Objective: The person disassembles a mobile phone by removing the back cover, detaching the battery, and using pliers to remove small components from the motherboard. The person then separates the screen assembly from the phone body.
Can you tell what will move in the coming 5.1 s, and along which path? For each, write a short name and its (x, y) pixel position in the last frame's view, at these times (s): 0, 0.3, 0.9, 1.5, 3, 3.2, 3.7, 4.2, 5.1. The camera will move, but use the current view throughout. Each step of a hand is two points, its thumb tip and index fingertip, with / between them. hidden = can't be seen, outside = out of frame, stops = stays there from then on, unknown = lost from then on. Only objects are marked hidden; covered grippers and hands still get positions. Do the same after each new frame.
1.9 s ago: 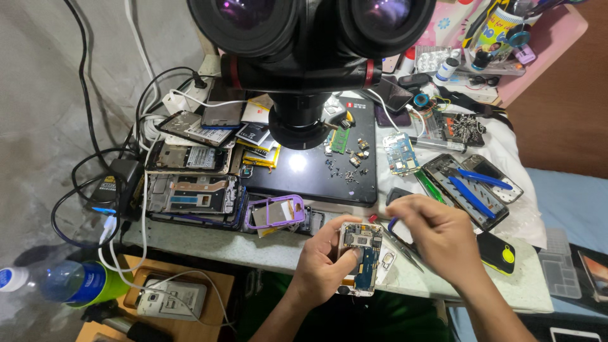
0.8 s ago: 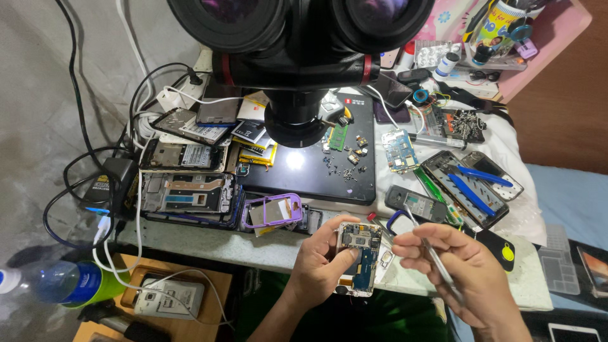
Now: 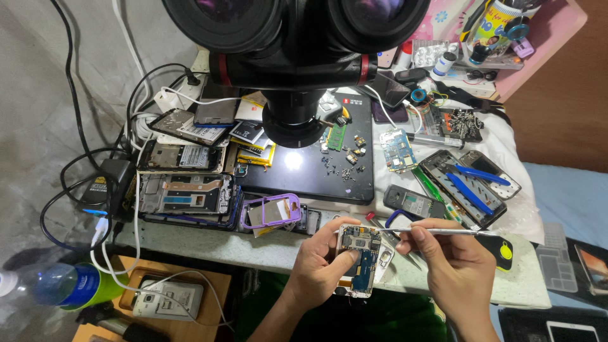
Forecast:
white phone front frame: (357, 261) (358, 261) (357, 258) (355, 254) (358, 252) (357, 253) (353, 249) (355, 243) (348, 233)
blue phone motherboard: (364, 258) (365, 259) (364, 255) (363, 251) (364, 249) (364, 249) (360, 245) (363, 239) (355, 228)
black LCD panel with silver back: (349, 267) (350, 267) (349, 265) (348, 260) (350, 258) (350, 258) (347, 254) (348, 243) (341, 233)
silver metal pry tool: (432, 232) (433, 227) (420, 230) (436, 256) (423, 257) (421, 251) (409, 245) (418, 238) (411, 252)
left hand: (355, 254)/(361, 225) (355, 255)/(362, 225) (355, 252)/(358, 221) (353, 245)/(350, 211) (349, 241)/(349, 209) (352, 242)/(350, 208) (349, 239)/(345, 205) (353, 246)/(341, 203) (347, 235)/(329, 199)
right hand: (420, 232)/(415, 224) (418, 230)/(410, 224) (410, 228)/(400, 225) (415, 249)/(414, 238) (411, 255)/(403, 250) (408, 248)/(397, 244) (404, 243)/(394, 243) (408, 238)/(401, 235) (411, 250)/(403, 248)

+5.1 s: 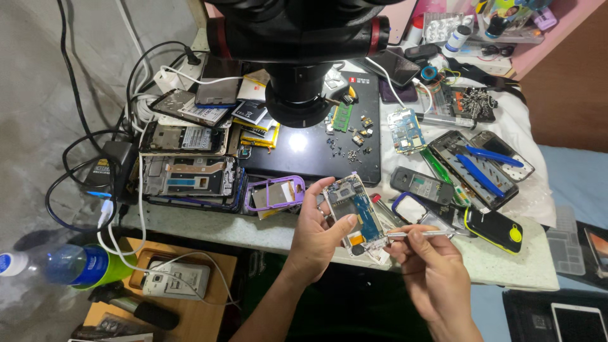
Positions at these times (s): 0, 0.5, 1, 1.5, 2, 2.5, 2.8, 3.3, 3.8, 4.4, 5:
white phone front frame: (353, 215) (353, 217) (350, 222) (358, 224) (363, 227) (365, 231) (366, 230) (362, 229) (352, 229) (336, 223) (338, 224)
blue phone motherboard: (361, 210) (362, 211) (360, 213) (371, 211) (370, 218) (371, 223) (373, 222) (369, 222) (361, 225) (347, 220) (349, 221)
black LCD panel with silver back: (347, 215) (347, 216) (348, 221) (357, 223) (359, 228) (361, 234) (363, 232) (357, 230) (346, 234) (330, 229) (332, 229)
silver metal pry tool: (418, 235) (418, 236) (415, 237) (413, 234) (460, 232) (392, 217) (394, 215) (394, 216) (395, 231) (382, 217) (380, 213)
left hand: (352, 217)/(334, 180) (352, 216)/(337, 180) (344, 205)/(339, 172) (348, 220)/(345, 171) (361, 243)/(347, 174) (366, 256)/(354, 180) (367, 253)/(353, 181) (360, 242)/(353, 179) (339, 220)/(356, 181) (323, 210)/(335, 175) (327, 215)/(340, 176)
right hand: (417, 232)/(409, 230) (416, 235)/(407, 231) (413, 235)/(396, 233) (422, 233)/(407, 231) (444, 232)/(434, 219) (366, 262)/(381, 222) (370, 262)/(386, 224) (354, 269)/(381, 228) (371, 271)/(382, 232) (393, 231)/(390, 217) (401, 213)/(396, 202)

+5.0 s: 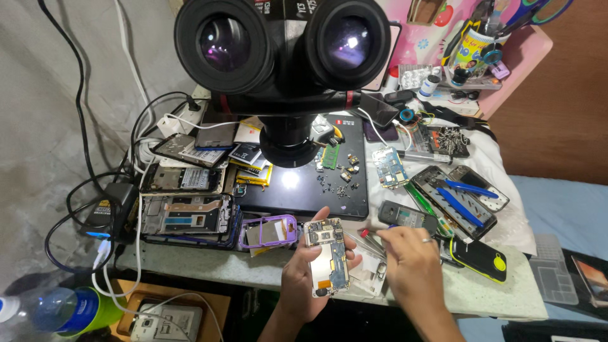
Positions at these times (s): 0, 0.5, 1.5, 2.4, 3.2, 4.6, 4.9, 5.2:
white phone front frame: (327, 256) (330, 260) (336, 263) (337, 263) (336, 264) (325, 259) (322, 247) (322, 242)
blue phone motherboard: (336, 254) (339, 258) (343, 259) (345, 263) (343, 261) (335, 256) (329, 241) (329, 236)
black LCD panel with silver back: (321, 262) (324, 265) (329, 266) (331, 266) (330, 267) (321, 263) (317, 250) (319, 246)
red-capped precision screwdriver: (376, 245) (390, 226) (369, 241) (354, 236) (361, 237) (401, 231) (400, 236) (397, 246)
left hand: (316, 248)/(327, 211) (319, 248)/(332, 215) (314, 235)/(344, 218) (319, 236)/(346, 216) (317, 236)/(343, 217) (310, 235)/(345, 230) (338, 246)/(335, 223) (343, 236)/(337, 216)
right hand: (385, 245)/(380, 234) (382, 230)/(388, 224) (360, 249)/(371, 222) (345, 251)/(356, 226) (352, 245)/(358, 221) (395, 236)/(411, 222) (394, 240)/(410, 232) (391, 250)/(408, 238)

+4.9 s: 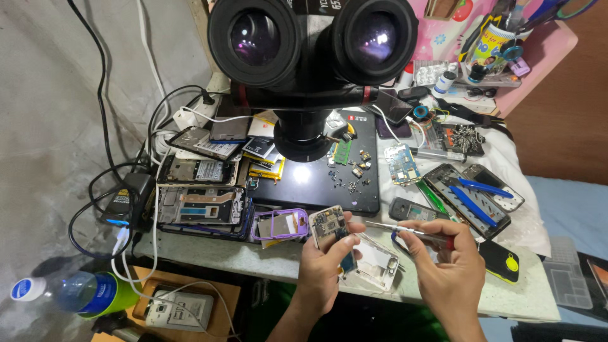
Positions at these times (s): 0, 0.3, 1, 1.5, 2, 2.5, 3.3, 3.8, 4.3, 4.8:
white phone front frame: (333, 241) (334, 236) (365, 184) (363, 181) (341, 250) (352, 249) (349, 255) (352, 261) (359, 268) (361, 270)
blue phone motherboard: (341, 236) (341, 230) hidden hidden (349, 247) (361, 244) (372, 218) (381, 225) (383, 253) (382, 252)
black LCD panel with silver back: (329, 244) (330, 240) hidden hidden (335, 253) (353, 257) (385, 245) (392, 251) (404, 257) (402, 257)
red-capped precision screwdriver: (414, 233) (411, 243) (425, 255) (443, 254) (410, 257) (415, 261) hidden hidden hidden hidden
left hand: (350, 241)/(347, 218) (356, 231)/(349, 211) (355, 199)/(360, 175) (363, 195)/(363, 179) (311, 222)/(344, 207) (330, 232)/(343, 208) (318, 230)/(340, 211) (338, 235)/(350, 219) (347, 237)/(360, 221) (343, 236)/(361, 228)
right hand: (408, 237)/(424, 229) (404, 246)/(422, 235) (415, 260)/(433, 251) (436, 257)/(443, 253) (410, 268)/(412, 259) (357, 289)/(374, 258) (414, 262)/(398, 253) (416, 263)/(403, 258) (406, 267)/(402, 262) (404, 270)/(403, 262)

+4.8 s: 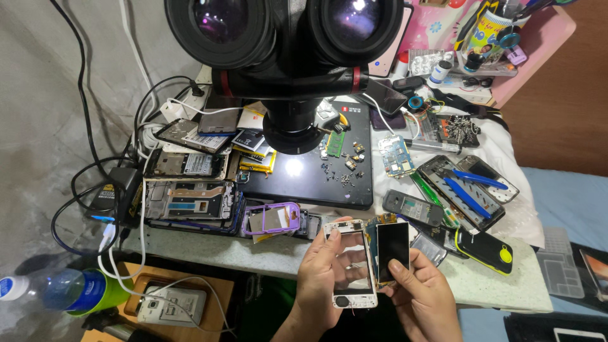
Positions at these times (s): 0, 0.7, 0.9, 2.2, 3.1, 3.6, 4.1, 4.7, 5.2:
white phone front frame: (351, 264) (340, 259) (353, 243) (345, 234) stops
blue phone motherboard: (373, 246) (435, 219) (399, 236) (386, 223) (387, 231) (372, 222) (376, 225) (381, 232) (382, 230)
black LCD panel with silver back: (393, 251) (444, 250) (425, 250) (402, 256) (380, 302) (380, 298) (413, 262) (413, 268) (403, 279)
left hand: (333, 231)/(351, 222) (341, 227)/(346, 228) (364, 222)/(355, 206) (376, 267)/(372, 259) (356, 257)/(369, 246) (360, 249)/(363, 242) (359, 248)/(368, 239) (369, 258)/(373, 245) (360, 254)/(369, 252)
right hand: (395, 264)/(394, 255) (442, 261)/(444, 259) (423, 264)/(423, 255) (425, 255)/(391, 248) (389, 272)/(385, 251) (403, 302)/(383, 266) (403, 271)/(392, 258) (383, 271)/(386, 254) (375, 265)/(378, 250)

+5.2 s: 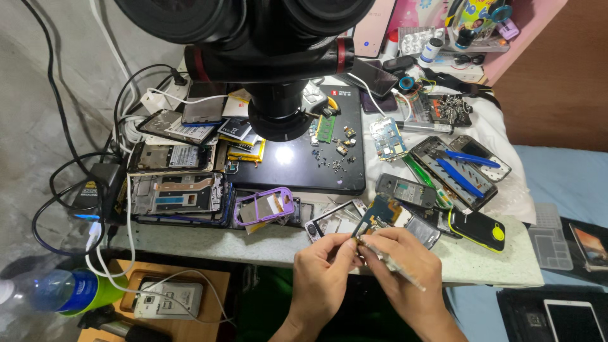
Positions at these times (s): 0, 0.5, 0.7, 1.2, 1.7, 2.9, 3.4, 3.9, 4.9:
blue phone motherboard: (373, 216) (364, 218) (356, 217) (363, 208) (291, 242) hidden (282, 228) (375, 233) (399, 237)
black LCD panel with silver back: (394, 265) (425, 239) (427, 227) (249, 215) (244, 210) (263, 220) stops
left hand: (352, 242)/(361, 239) (346, 240)/(353, 240) (340, 241)/(346, 237) (340, 251)/(344, 251) (283, 238)/(292, 233) unknown
right hand: (367, 251)/(369, 236) (392, 234)/(397, 249) (396, 221)/(401, 214) (291, 207)/(292, 201) (284, 201)/(283, 192) (413, 253)/(413, 235) (416, 265)/(418, 249) (438, 243)/(444, 229) (425, 243)/(431, 224)

